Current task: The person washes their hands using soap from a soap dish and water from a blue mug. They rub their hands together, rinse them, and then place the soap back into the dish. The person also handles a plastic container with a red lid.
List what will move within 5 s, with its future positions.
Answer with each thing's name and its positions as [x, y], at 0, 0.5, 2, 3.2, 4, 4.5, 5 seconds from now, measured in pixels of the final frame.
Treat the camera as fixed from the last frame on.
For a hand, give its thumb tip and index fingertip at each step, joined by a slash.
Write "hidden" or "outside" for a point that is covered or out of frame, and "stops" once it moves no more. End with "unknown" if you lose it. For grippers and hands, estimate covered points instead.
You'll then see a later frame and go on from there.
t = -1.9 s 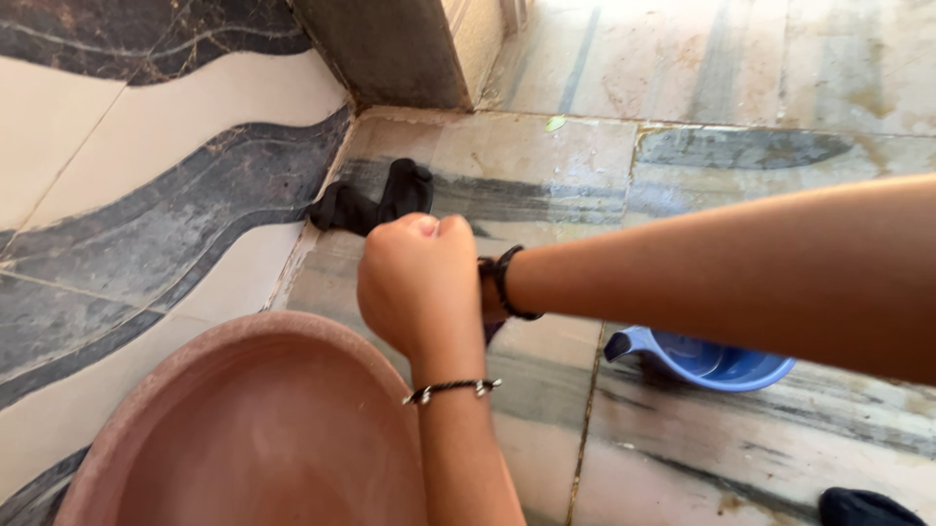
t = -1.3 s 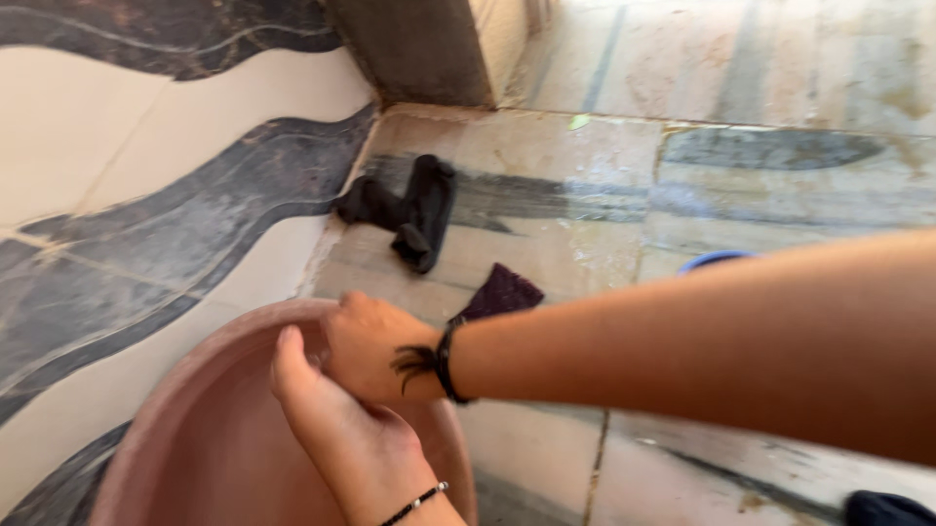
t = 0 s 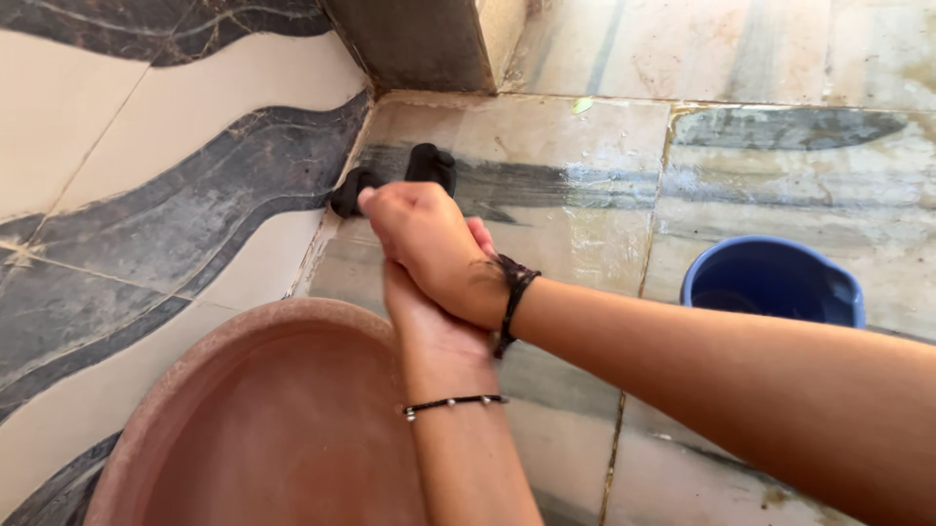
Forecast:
dark purple scrub pad: [514, 311] [514, 311] [525, 299] [522, 330] [537, 349] stops
left hand: [403, 223]/[437, 223] [408, 261]/[438, 266] [478, 290]/[484, 287] [490, 342]/[503, 324] [451, 284]/[459, 283] [351, 359]/[361, 344] [364, 371]/[365, 357]
right hand: [362, 183]/[375, 236] [488, 276]/[485, 265] [499, 298]/[521, 307] [525, 384]/[517, 381] [528, 261]/[540, 270] [476, 284]/[483, 288] [444, 306]/[441, 328]

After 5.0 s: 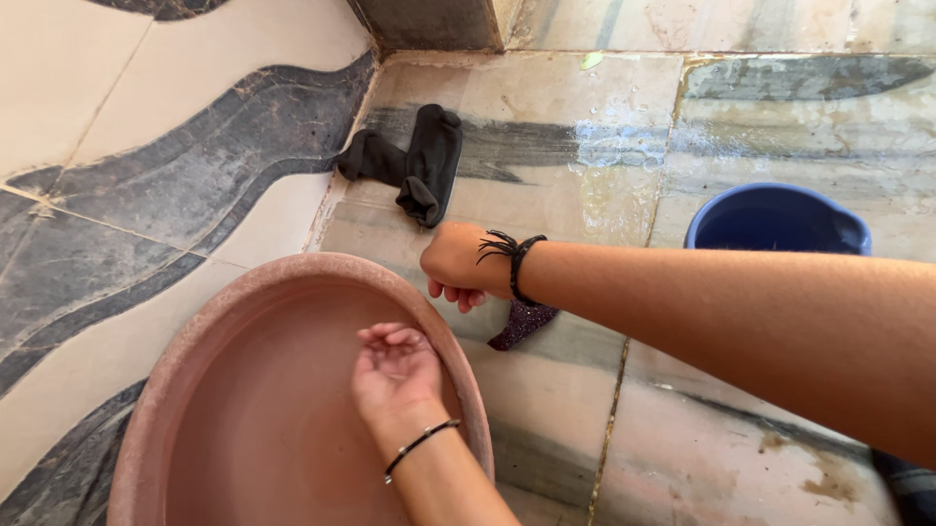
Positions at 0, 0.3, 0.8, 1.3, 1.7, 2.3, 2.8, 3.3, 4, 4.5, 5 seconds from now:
dark purple scrub pad: [526, 319] [526, 319] [526, 319] [526, 319] [543, 293] [568, 254] [589, 221] [631, 143] [776, 127] outside [897, 242]
left hand: [365, 340]/[365, 326] [391, 209]/[407, 234] [498, 199]/[516, 248] [506, 214]/[506, 246] [506, 243]/[507, 279] [498, 250]/[492, 268] [500, 231]/[495, 258] [486, 195]/[479, 241] [622, 87]/[606, 115] [699, 169]/[673, 149] [729, 244]/[702, 218]
right hand: [442, 272]/[439, 295] [452, 283]/[458, 295] [488, 293]/[502, 305] [494, 294]/[489, 282] [500, 314]/[493, 302] [487, 281]/[494, 279] [500, 266]/[506, 261] [497, 231]/[501, 230] [548, 203]/[558, 205] [634, 223]/[633, 222] [692, 274]/[695, 274]

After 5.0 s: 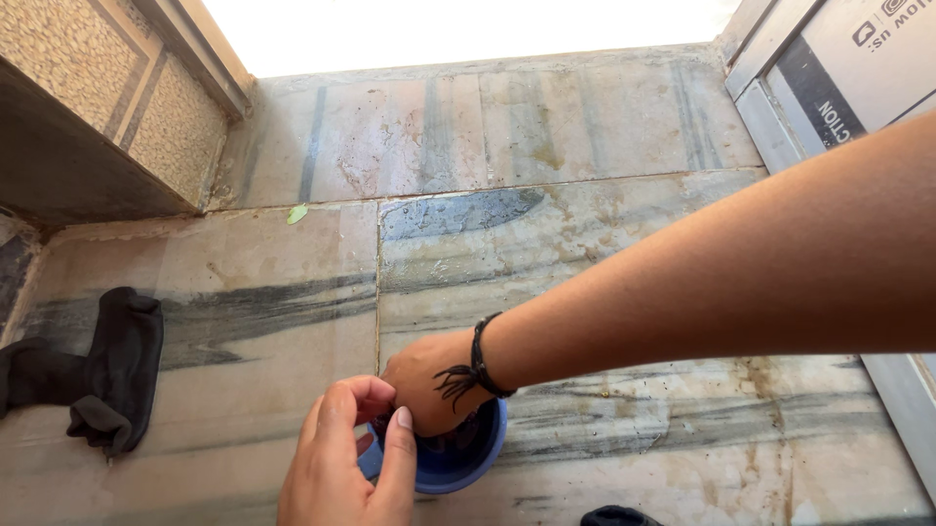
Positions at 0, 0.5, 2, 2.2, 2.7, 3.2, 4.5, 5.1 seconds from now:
blue plastic mug: [442, 443] [442, 443] [361, 392] [298, 347] [246, 293] [235, 300] outside hidden
left hand: [406, 410]/[383, 386] [407, 418]/[382, 387] [400, 425]/[273, 325] [370, 381]/[208, 289] [344, 327]/[215, 254] [330, 323]/[216, 257] outside unknown
right hand: [411, 424]/[420, 417] [417, 421]/[420, 414] [343, 357]/[350, 346] [286, 323]/[301, 313] [270, 286]/[283, 283] [281, 284]/[292, 283] outside unknown

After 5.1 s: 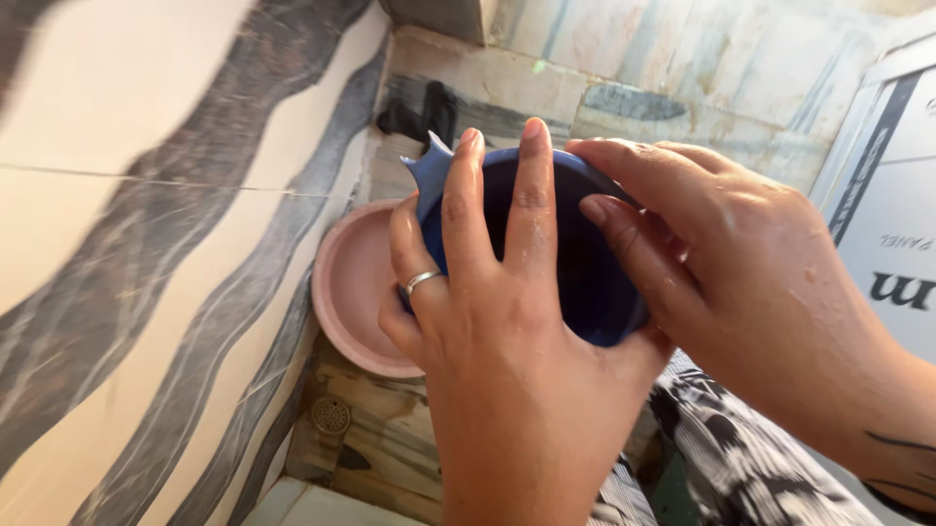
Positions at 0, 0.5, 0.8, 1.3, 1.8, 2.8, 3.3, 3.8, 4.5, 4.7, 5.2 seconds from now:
blue plastic mug: [535, 245] [473, 237] [372, 272] [129, 282] outside outside outside outside outside outside outside

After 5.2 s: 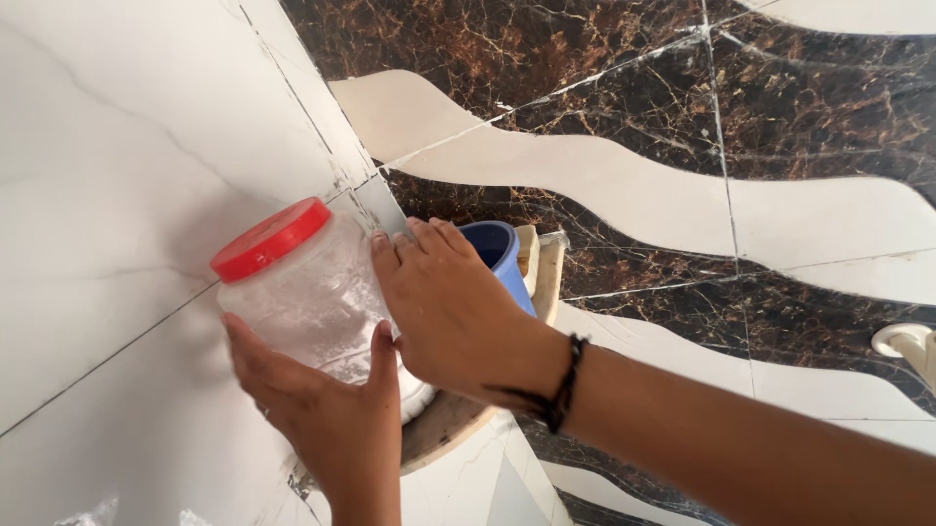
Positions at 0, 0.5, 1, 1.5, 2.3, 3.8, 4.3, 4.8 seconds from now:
plastic jar with red lid: [314, 307] [314, 318] [278, 309] [456, 245] outside hidden outside outside
left hand: [393, 329]/[224, 319] [404, 332]/[232, 353] [374, 297]/[103, 346] [492, 241]/[211, 257] outside outside outside outside
right hand: [402, 328]/[385, 235] [411, 332]/[380, 244] [421, 365]/[396, 240] [615, 385]/[589, 187] outside unknown

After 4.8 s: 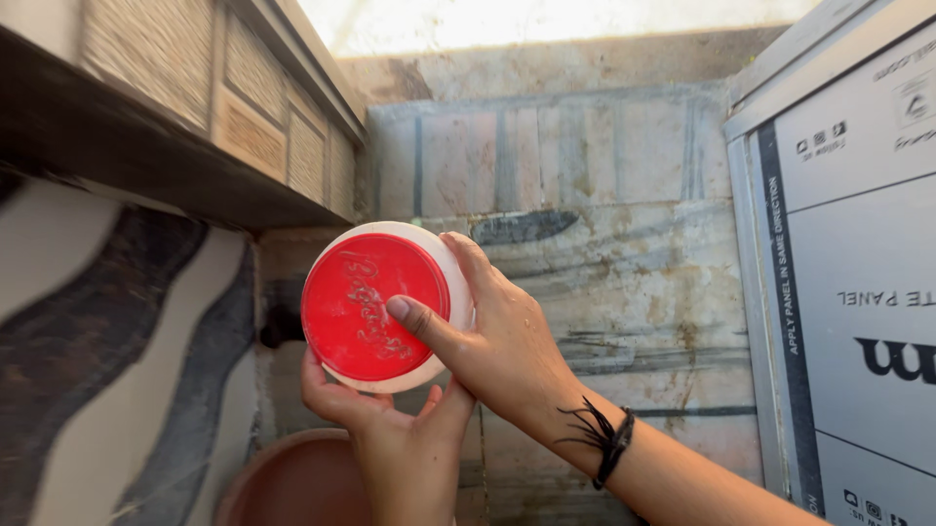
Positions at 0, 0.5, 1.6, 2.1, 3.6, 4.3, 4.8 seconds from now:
plastic jar with red lid: [388, 307] [431, 331] [424, 361] [416, 357] stops
left hand: [471, 360]/[323, 333] [466, 349]/[402, 351] [440, 382]/[405, 382] [388, 421]/[381, 413] [370, 429]/[379, 449] [423, 414]/[418, 400] [404, 371]/[384, 356]
right hand: [394, 306]/[444, 239] [433, 329]/[464, 290] [430, 361]/[446, 325] [410, 398]/[405, 375] [397, 423]/[388, 445] [424, 419]/[429, 413] [412, 388]/[399, 356]

